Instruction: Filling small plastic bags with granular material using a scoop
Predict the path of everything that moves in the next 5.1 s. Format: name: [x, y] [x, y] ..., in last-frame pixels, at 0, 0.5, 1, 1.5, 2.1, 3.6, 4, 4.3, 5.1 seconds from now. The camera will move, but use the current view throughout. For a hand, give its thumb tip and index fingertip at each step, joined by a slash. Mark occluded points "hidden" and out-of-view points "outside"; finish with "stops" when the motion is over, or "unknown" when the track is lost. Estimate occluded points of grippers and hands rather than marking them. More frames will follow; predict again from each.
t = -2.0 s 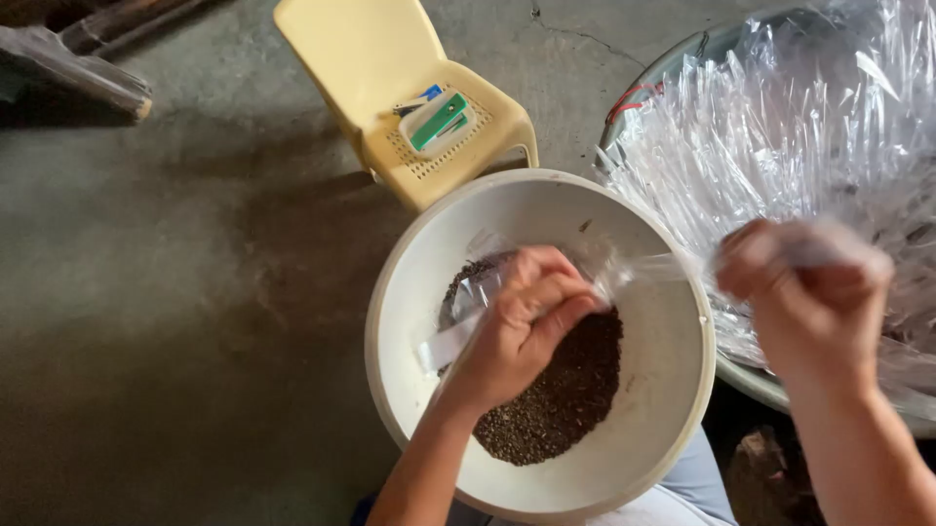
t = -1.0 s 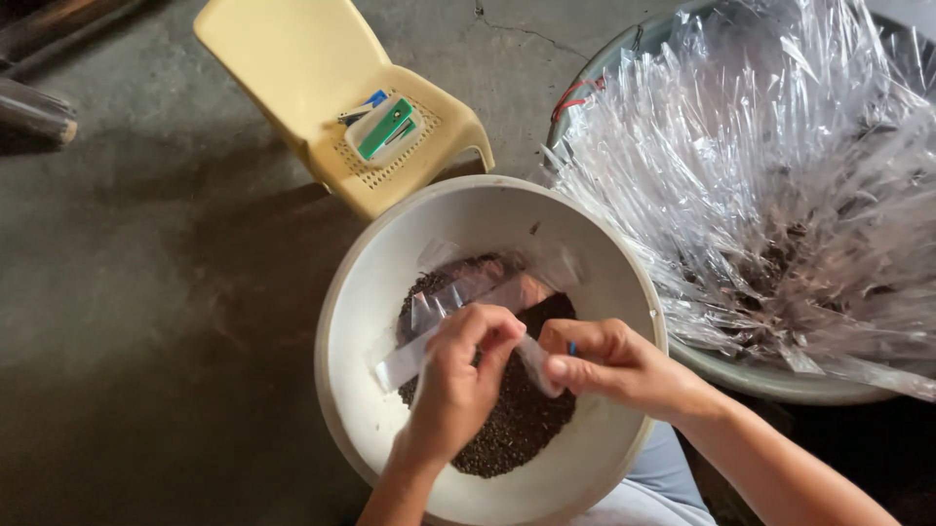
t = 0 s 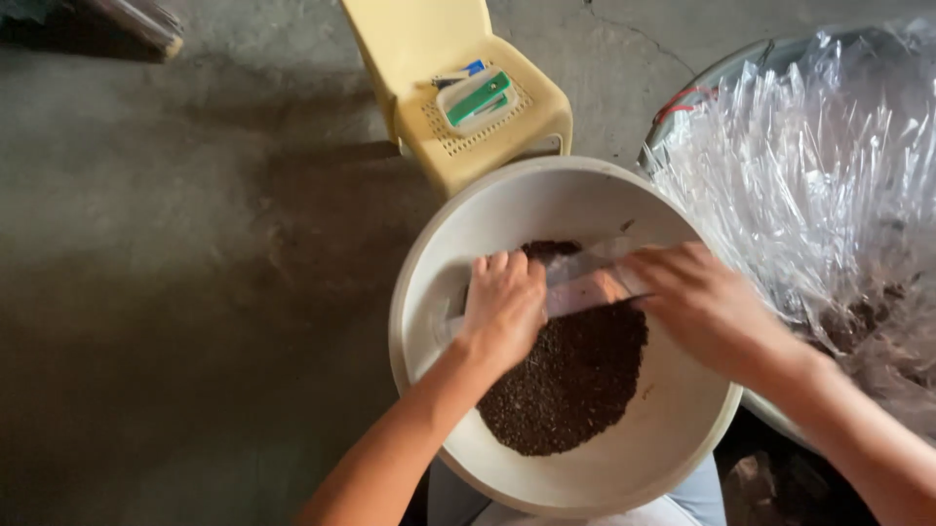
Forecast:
small blue scoop: hidden hidden hidden [729, 236] [727, 264] hidden [614, 311] [681, 299] [716, 304]
stack of empty clear bags: [570, 285] [550, 248] [555, 351] [548, 284] [530, 286] stops
narrow clear plastic bag: hidden hidden hidden hidden [603, 274] [591, 363] [549, 364] [559, 376] [637, 305]
left hand: [523, 313]/[531, 280] [495, 252]/[511, 248] [500, 364]/[517, 365] [509, 318]/[516, 263] [576, 284]/[587, 288] [640, 377]/[633, 374] [618, 388]/[547, 363] [638, 387]/[607, 369] [668, 342]/[639, 319]
right hand: [646, 298]/[626, 259] [595, 245]/[602, 242] [599, 336]/[598, 338] [690, 233]/[686, 231] [689, 266]/[704, 238] [625, 358]/[614, 364] [605, 304]/[602, 323] [680, 275]/[664, 308] [683, 286]/[674, 305]

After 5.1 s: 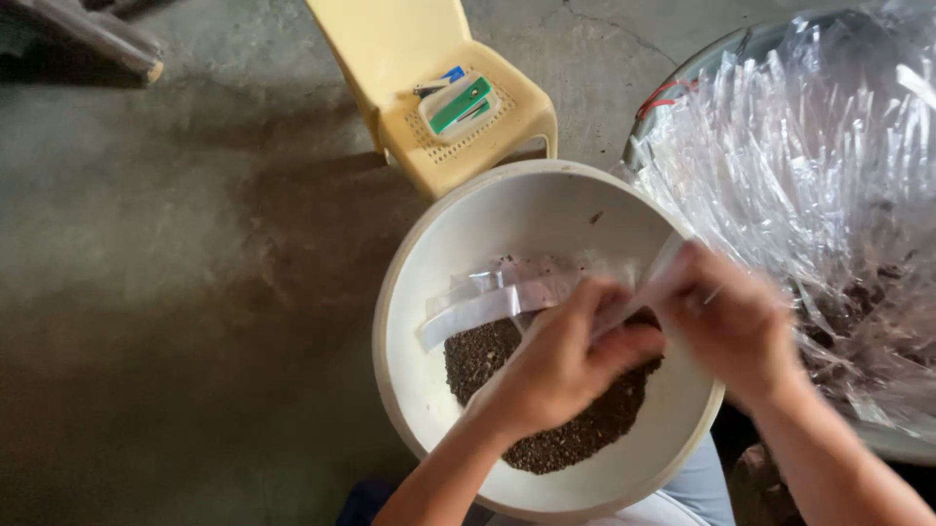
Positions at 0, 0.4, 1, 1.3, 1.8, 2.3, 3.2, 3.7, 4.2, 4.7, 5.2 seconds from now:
small blue scoop: [705, 297] [634, 409] [632, 329] [665, 326] [805, 321] [791, 317] [655, 300] [712, 266] [617, 304] [628, 303] [639, 303]
narrow clear plastic bag: [626, 304] [579, 364] [593, 310] [608, 333] [687, 231] hidden hidden hidden hidden hidden hidden
narrow clear plastic bag: hidden hidden hidden hidden hidden [614, 264] [539, 382] [577, 321] [567, 316] [628, 355] [556, 369]
left hand: [657, 340]/[628, 318] [559, 273]/[573, 262] [588, 285]/[592, 283] [598, 307]/[611, 311] [609, 204]/[600, 179] [595, 259]/[607, 225] [624, 392]/[595, 377] [626, 318]/[604, 289] [619, 312]/[600, 305] [649, 353]/[643, 361] [617, 381]/[571, 370]
right hand: [671, 280]/[663, 301] [600, 394]/[585, 390] [601, 344]/[588, 339] [629, 335]/[629, 360] [768, 305]/[762, 306] [845, 280]/[798, 302] [652, 278]/[642, 301] [723, 260]/[683, 269] [605, 327]/[596, 339] [604, 338]/[573, 293] [639, 275]/[629, 309]

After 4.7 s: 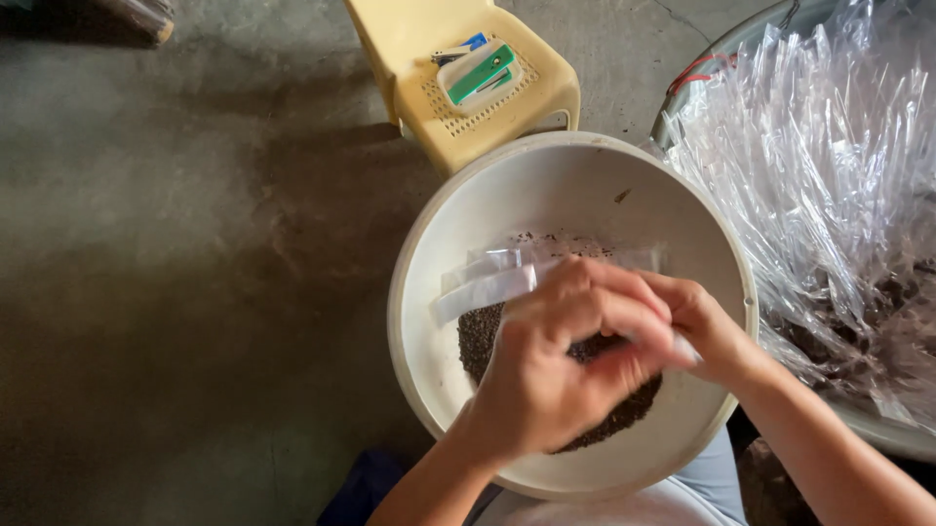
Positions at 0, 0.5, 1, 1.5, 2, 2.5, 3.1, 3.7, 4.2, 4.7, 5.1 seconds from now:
small blue scoop: [650, 289] [660, 290] [822, 275] [860, 238] [779, 266] [717, 287] [752, 306] [780, 320] [616, 294] [707, 304] [703, 292]
narrow clear plastic bag: [658, 342] [577, 353] [610, 321] [713, 273] [671, 295] [663, 298] [677, 226] hidden hidden hidden hidden
narrow clear plastic bag: hidden hidden hidden hidden hidden hidden hidden [640, 241] [627, 419] [575, 356] [617, 307]
left hand: [680, 341]/[675, 349] [642, 368]/[594, 354] [675, 329]/[650, 296] [661, 322]/[670, 332] [635, 311]/[658, 300] [644, 327]/[637, 315] [600, 169]/[582, 158] [633, 242]/[637, 188] [676, 405]/[622, 378] [664, 382]/[634, 359] [691, 304]/[647, 284]
right hand: [621, 324]/[592, 277] [662, 261]/[648, 295] [783, 291]/[753, 280] [796, 238]/[788, 243] [698, 273]/[672, 238] [679, 289]/[666, 297] [761, 317]/[752, 318] [814, 276]/[790, 291] [602, 299]/[597, 304] [716, 274]/[691, 303] [597, 322]/[583, 318]

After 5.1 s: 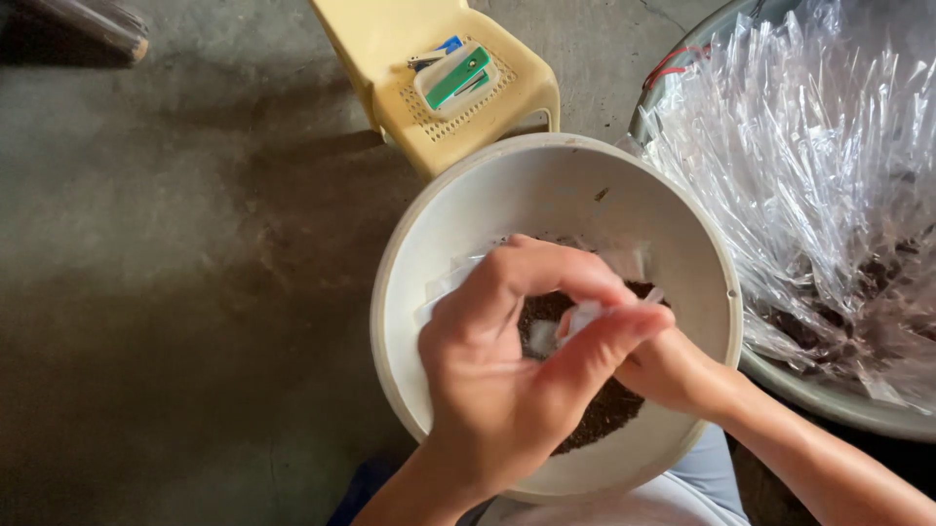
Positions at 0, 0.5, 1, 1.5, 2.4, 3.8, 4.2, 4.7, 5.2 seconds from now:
small blue scoop: [677, 290] [673, 276] [670, 265] [681, 301] hidden [806, 252] [711, 308] [663, 402] [670, 294]
narrow clear plastic bag: [578, 321] [631, 283] [617, 288] [621, 331] hidden hidden hidden hidden hidden
narrow clear plastic bag: hidden hidden hidden hidden [628, 259] [579, 338] [654, 298] [582, 305] [620, 306]
left hand: [651, 315]/[606, 296] [544, 256]/[572, 245] [594, 285]/[619, 284] [615, 326]/[612, 311] [615, 243]/[624, 236] [644, 340]/[606, 296] [705, 392]/[668, 260] [592, 286]/[585, 271] [612, 307]/[613, 287]
right hand: [575, 326]/[563, 321] [752, 322]/[712, 331] [622, 260]/[649, 258] [646, 319]/[623, 332] [930, 270]/[899, 259] [775, 262]/[730, 262] [668, 304]/[670, 315] [637, 421]/[613, 409] [631, 316]/[628, 303]

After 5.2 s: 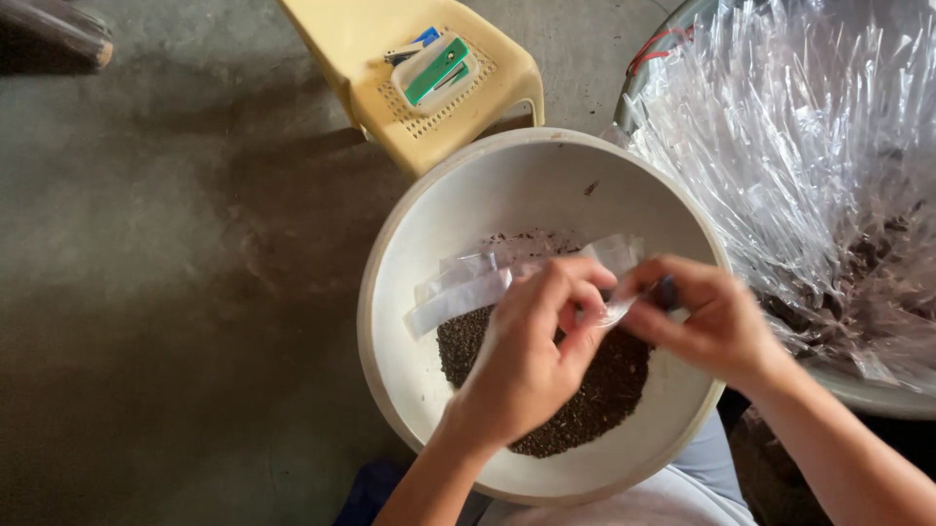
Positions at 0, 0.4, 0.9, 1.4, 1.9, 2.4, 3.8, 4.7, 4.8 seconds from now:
small blue scoop: [665, 291] [686, 287] [885, 250] [810, 296] [604, 283] [659, 288] [661, 257] [834, 265] [850, 266]
narrow clear plastic bag: hidden hidden [627, 259] [594, 258] [586, 373] [574, 388] [631, 259] [624, 221] [750, 191]
left hand: [606, 310]/[606, 290] [630, 294]/[621, 295] [614, 252]/[611, 254] [593, 236]/[593, 236] [595, 390]/[580, 382] [617, 397]/[587, 382] [600, 306]/[636, 313] [529, 159]/[525, 153] [616, 195]/[612, 176]
right hand: [626, 314]/[623, 301] [641, 292]/[627, 276] [849, 243]/[892, 212] [782, 288]/[768, 261] [582, 307]/[572, 309] [654, 268]/[638, 302] [624, 266]/[645, 265] [719, 302]/[710, 296] [808, 245]/[809, 245]

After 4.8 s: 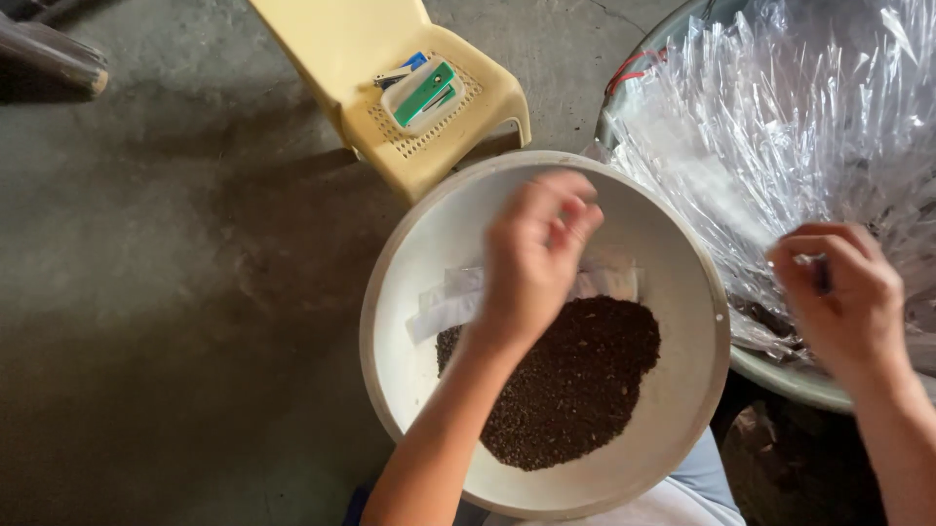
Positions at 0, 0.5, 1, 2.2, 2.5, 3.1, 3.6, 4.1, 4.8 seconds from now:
small blue scoop: [820, 275] [734, 294] hidden [768, 254] [634, 444] [669, 280] [650, 320] [790, 306] [629, 325]
narrow clear plastic bag: hidden [597, 259] [573, 441] [656, 292] [552, 323] [625, 306] [601, 314] [647, 228] hidden
left hand: [594, 211]/[589, 193] [586, 250]/[592, 207] [601, 431]/[536, 404] [599, 335]/[609, 347] [560, 304]/[559, 285] [609, 338]/[596, 322] [602, 277]/[597, 283] [576, 186]/[577, 189] [609, 258]/[601, 273]
right hand: [780, 255]/[781, 255] [752, 264]/[723, 279] [563, 342]/[498, 316] [727, 266]/[724, 266] [598, 442]/[573, 428] [639, 298]/[625, 295] [616, 323]/[606, 321] [745, 297]/[730, 302] [645, 308]/[626, 254]

